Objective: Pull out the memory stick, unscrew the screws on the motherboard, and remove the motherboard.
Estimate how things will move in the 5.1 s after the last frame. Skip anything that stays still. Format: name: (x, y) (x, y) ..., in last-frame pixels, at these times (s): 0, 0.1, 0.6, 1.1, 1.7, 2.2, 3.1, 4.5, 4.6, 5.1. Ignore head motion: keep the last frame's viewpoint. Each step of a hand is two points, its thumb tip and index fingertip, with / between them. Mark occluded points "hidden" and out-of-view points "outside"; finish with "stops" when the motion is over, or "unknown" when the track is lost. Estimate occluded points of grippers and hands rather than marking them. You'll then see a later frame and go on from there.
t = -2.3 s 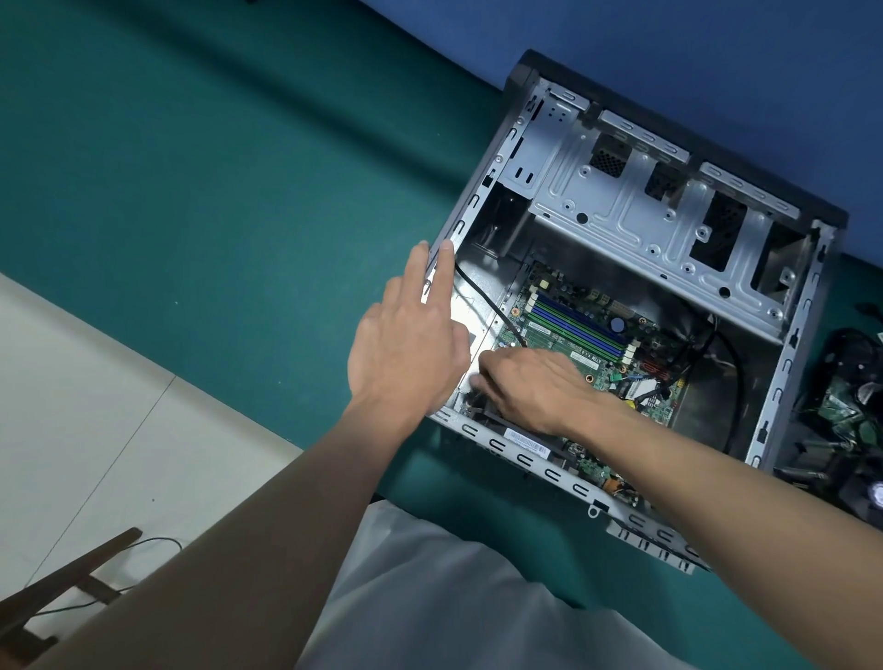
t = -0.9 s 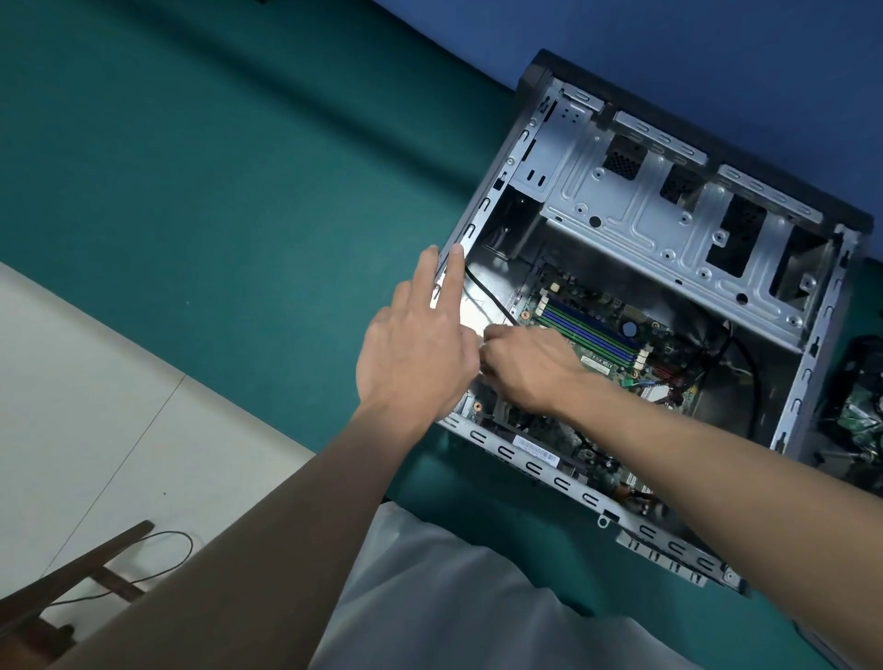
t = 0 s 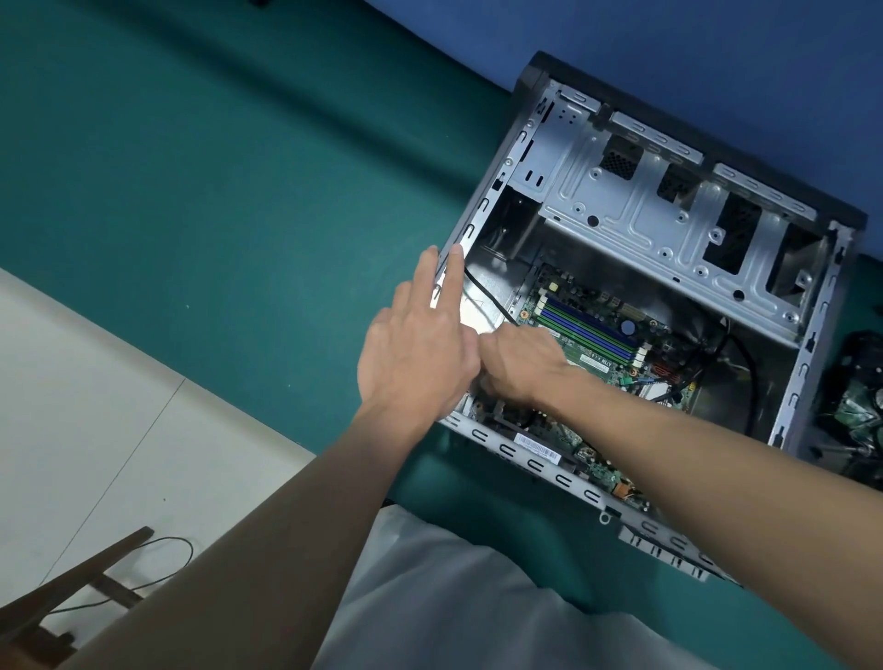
slim silver screwdriver: hidden (490, 332) (848, 362) (718, 481) (792, 462) (870, 439) hidden hidden hidden hidden
black cable bundle with orange connector: (755, 395) (755, 395) (755, 395) (755, 395) (755, 395) (731, 440) (667, 399) (648, 400) stops
single black cable: (494, 300) (494, 300) (494, 300) (494, 300) (515, 335) (525, 340) (587, 280) stops
left hand: (457, 324)/(446, 249) (457, 324)/(446, 249) (613, 394)/(613, 332) (624, 423)/(609, 411) (662, 482)/(659, 447) (676, 461)/(662, 454) (596, 387)/(596, 391) (642, 477)/(642, 482) (642, 477)/(638, 479) (641, 468)/(638, 477)
right hand: (485, 364)/(498, 363) (497, 350)/(503, 354) (787, 353)/(790, 358) (717, 501)/(703, 495) (776, 442)/(758, 476) (809, 429)/(816, 457) (653, 447)/(680, 470) (657, 492)/(648, 462) (665, 485)/(663, 472) (671, 498)/(676, 499)

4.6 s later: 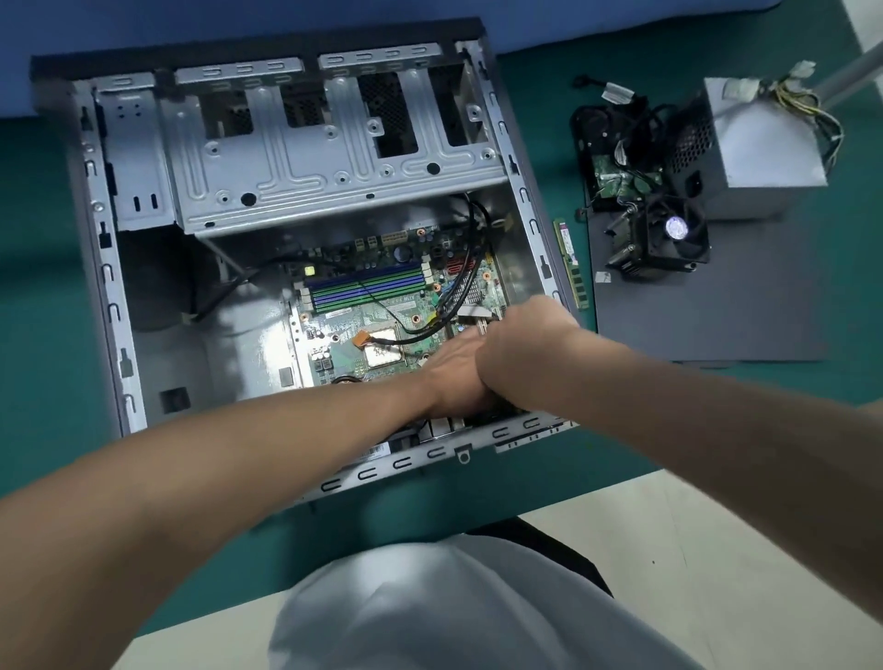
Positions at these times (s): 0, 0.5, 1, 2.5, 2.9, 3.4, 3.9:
left hand: (501, 369)/(493, 379) (497, 362)/(501, 370) (493, 354)/(498, 360) (497, 374)/(499, 374) (502, 377)/(503, 373) (502, 388)/(500, 379) (500, 383)/(503, 365)
right hand: (509, 370)/(506, 356) (518, 378)/(523, 375) (523, 381)/(523, 381) (512, 362)/(528, 370) (520, 370)/(532, 370) stops

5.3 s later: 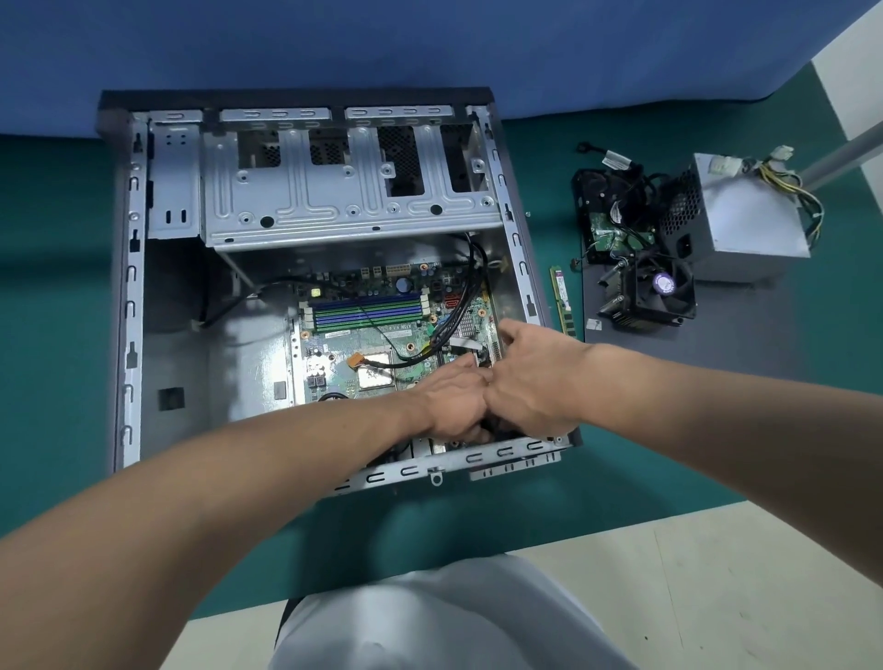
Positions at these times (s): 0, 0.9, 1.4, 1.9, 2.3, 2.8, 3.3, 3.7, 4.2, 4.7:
slim silver screwdriver: hidden hidden hidden hidden hidden hidden (475, 274) (545, 236) (561, 244) (575, 264)
left hand: (493, 423)/(486, 418) (490, 422)/(481, 416) (497, 421)/(495, 413) (498, 422)/(490, 416) (505, 429)/(494, 406) (503, 430)/(494, 411) (493, 431)/(482, 425) (488, 401)/(483, 401) (447, 440)/(446, 437) (465, 426)/(457, 429)
right hand: (504, 401)/(525, 400) (506, 398)/(524, 402) (504, 412)/(515, 402) (500, 393)/(520, 394) (499, 384)/(519, 394) (494, 387)/(508, 394) (507, 259)/(517, 278) (580, 243)/(584, 253) (590, 268)/(583, 282) (604, 287)/(600, 300)

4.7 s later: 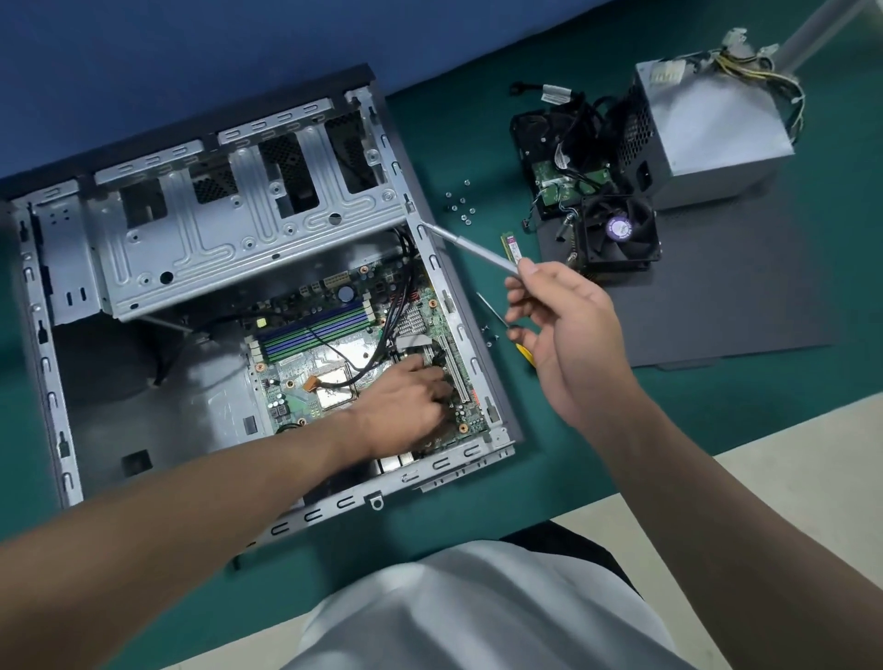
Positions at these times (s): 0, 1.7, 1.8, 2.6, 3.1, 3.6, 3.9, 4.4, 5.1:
slim silver screwdriver: (477, 250) (435, 275) (477, 246) (486, 289) (483, 267) (228, 610) outside (409, 558) (340, 548)
left hand: (435, 424)/(430, 427) (445, 389)/(420, 386) (451, 350)/(433, 350) (488, 309)/(483, 290) (475, 354)/(469, 320) (170, 580)/(197, 596) (256, 661)/outside (278, 591)/(290, 586) (306, 538)/(317, 527)
right hand: (517, 267)/(511, 284) (476, 274)/(465, 293) (522, 268)/(499, 283) (507, 298)/(493, 309) (515, 283)/(511, 306) (248, 614)/(231, 641) outside (407, 565)/(392, 575) (333, 536)/(323, 541)

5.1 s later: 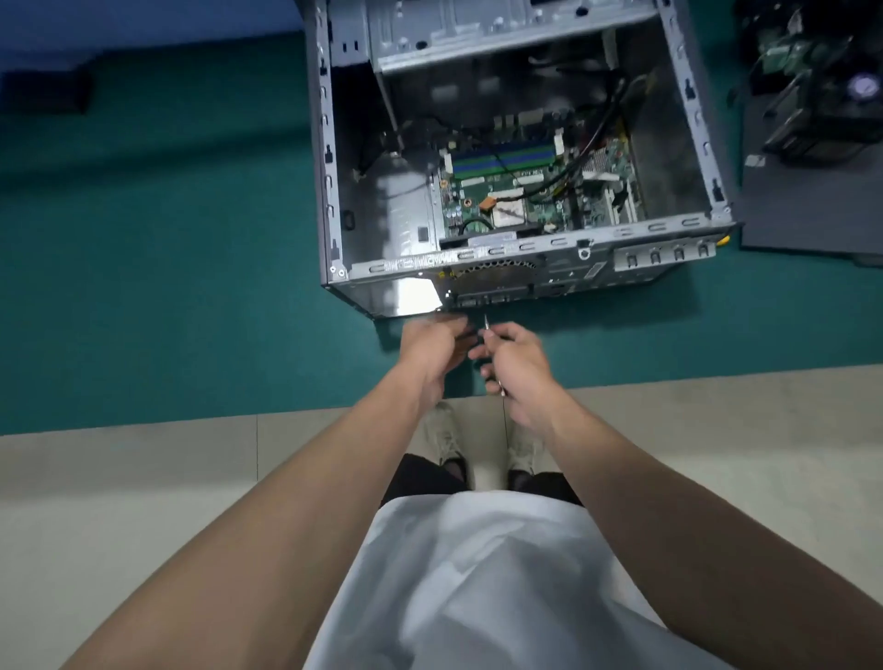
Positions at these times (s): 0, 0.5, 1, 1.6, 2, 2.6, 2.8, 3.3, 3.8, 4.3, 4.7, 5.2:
slim silver screwdriver: (490, 345) (489, 351) (495, 345) (490, 331) (490, 325) (488, 311) (489, 321) (492, 347) (485, 347) (488, 339) (483, 343) (484, 347)
left hand: (464, 326)/(471, 324) (483, 315)/(482, 319) (494, 311)/(493, 310) (494, 309)/(493, 313) (491, 308)/(493, 308) (488, 311)/(492, 307) (500, 314)/(496, 309) (495, 306)/(486, 302) (495, 314)/(497, 310) (493, 317)/(494, 314) (489, 323)/(491, 321) (488, 319)/(492, 324)
right hand: (485, 334)/(477, 334) (483, 327)/(472, 324) (490, 325)/(482, 323) (485, 323)/(479, 327) (485, 320)/(479, 323) (492, 317)/(473, 328) (494, 321)/(486, 319) (495, 348)/(483, 364) (481, 354)/(468, 371) (479, 363)/(468, 372) (479, 366)/(468, 369) (486, 371)/(467, 364)

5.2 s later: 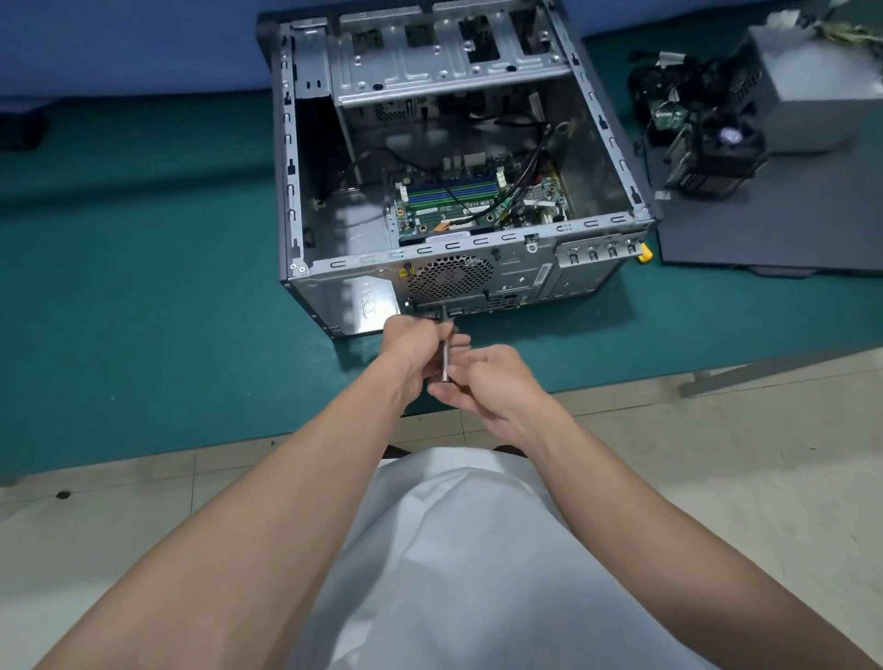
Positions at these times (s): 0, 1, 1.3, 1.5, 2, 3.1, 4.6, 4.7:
slim silver screwdriver: (446, 354) (449, 348) (452, 349) (456, 347) (453, 344) (516, 262) (475, 160) (475, 153)
left hand: (448, 329)/(452, 333) (455, 327)/(456, 332) (448, 327)/(453, 329) (463, 328)/(455, 331) (453, 327)/(452, 329) (396, 255)/(394, 287) (400, 154)/(394, 152) (423, 148)/(419, 139)
right hand: (449, 374)/(430, 368) (449, 368)/(439, 363) (447, 363)/(436, 363) (455, 361)/(454, 358) (451, 354)/(446, 356) (512, 281)/(499, 249) (444, 171)/(439, 161) (444, 165)/(435, 153)

